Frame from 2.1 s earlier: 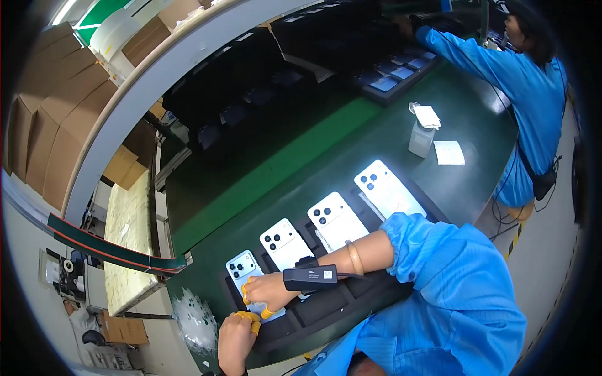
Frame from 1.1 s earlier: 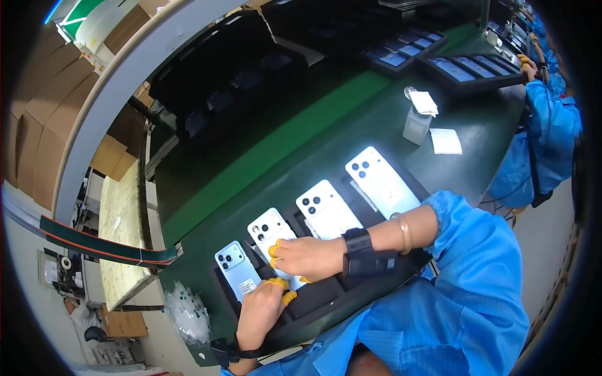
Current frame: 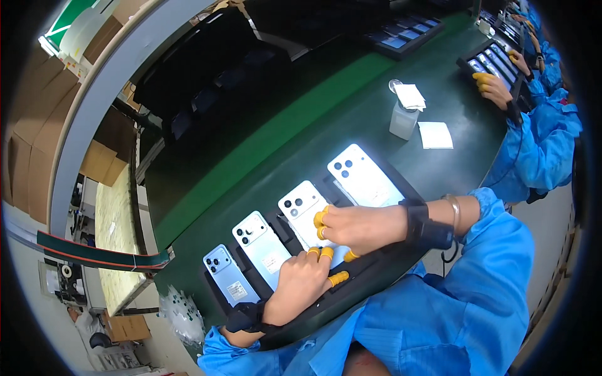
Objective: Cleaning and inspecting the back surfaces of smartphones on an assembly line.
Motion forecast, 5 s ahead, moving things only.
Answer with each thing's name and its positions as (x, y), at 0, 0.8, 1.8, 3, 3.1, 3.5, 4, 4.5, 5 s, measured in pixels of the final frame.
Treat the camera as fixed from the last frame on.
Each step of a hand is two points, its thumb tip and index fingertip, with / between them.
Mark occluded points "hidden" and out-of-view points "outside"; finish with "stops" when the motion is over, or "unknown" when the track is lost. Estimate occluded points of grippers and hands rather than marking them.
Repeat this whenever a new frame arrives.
white cleaning wipe: (409, 96) (409, 96) (409, 96) (403, 99) (402, 98) (401, 98) (391, 129) (334, 159) (336, 173)
clear protective films: (303, 209) (305, 168) (364, 160) hidden hidden hidden hidden hidden hidden
left hand: (337, 270)/(323, 260) (334, 287)/(328, 266) (385, 235)/(376, 222) (177, 334)/(168, 331) (176, 337)/(168, 333) (138, 328)/(127, 323) (361, 257)/(368, 235) (394, 254)/(387, 231) (384, 256)/(382, 234)
right hand: (344, 245)/(330, 237) (337, 173)/(333, 164) (387, 202)/(379, 190) (412, 112)/(404, 99) (415, 112)/(406, 101) (414, 110)/(408, 101) (409, 106)/(393, 110) (350, 162)/(343, 154) (357, 174)/(354, 172)

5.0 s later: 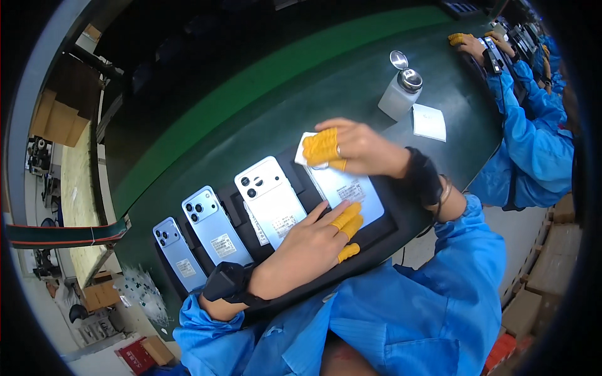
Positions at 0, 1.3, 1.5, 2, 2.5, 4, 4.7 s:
white cleaning wipe: (307, 149) (342, 153) (313, 135) (316, 139) (323, 158) (335, 130) (348, 155)
right hand: (332, 151)/(329, 148) (345, 151)/(342, 146) (334, 143)/(331, 136) (337, 150)/(335, 147) (342, 156)/(340, 158) (353, 142)/(348, 138) (359, 161)/(352, 155)

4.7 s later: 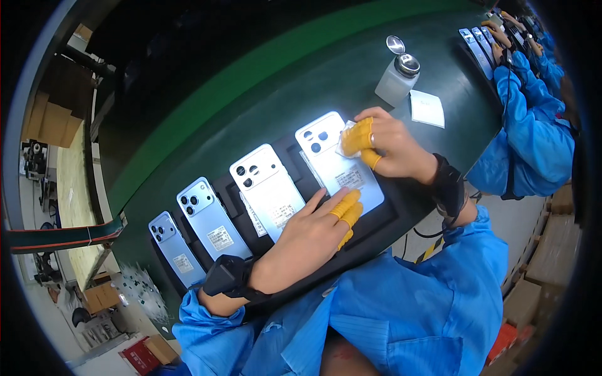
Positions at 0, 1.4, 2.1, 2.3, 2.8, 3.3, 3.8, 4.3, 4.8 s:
white cleaning wipe: (346, 141) (349, 138) (361, 123) (295, 126) (299, 144) (298, 136) (296, 120) (293, 125) (291, 114)
left hand: (342, 235)/(349, 214) (348, 236)/(350, 215) (373, 244)/(370, 234) (372, 240)/(376, 219) (314, 250)/(323, 226) (313, 250)/(322, 228) unknown
right hand: (358, 147)/(350, 141) (365, 149)/(351, 142) (375, 108)/(358, 98) (304, 123)/(292, 108) (313, 152)/(307, 149) (314, 144)/(309, 141) (314, 127)/(306, 121) (314, 136)/(301, 131) (314, 124)/(306, 115)

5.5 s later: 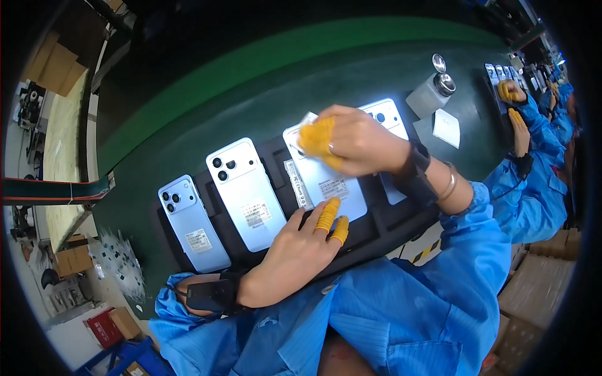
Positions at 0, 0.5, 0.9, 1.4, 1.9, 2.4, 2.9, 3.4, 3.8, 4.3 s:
white cleaning wipe: (306, 130) (297, 152) (288, 131) (286, 129) (322, 118) (324, 152) (208, 164) (211, 160) (207, 149) (218, 155)
left hand: (324, 242)/(338, 221) (325, 243)/(338, 221) (325, 241)/(339, 220) (326, 241)/(340, 220) (325, 242)/(340, 221) (313, 250)/(326, 224) (285, 246)/(278, 224) stops
right hand: (325, 153)/(326, 151) (324, 161)/(321, 159) (314, 145)/(311, 143) (315, 140)/(305, 131) (343, 130)/(332, 122) (330, 132)/(313, 125) (232, 156)/(217, 154) (241, 163)/(228, 161) (236, 151)/(225, 151) (238, 155)/(231, 151)

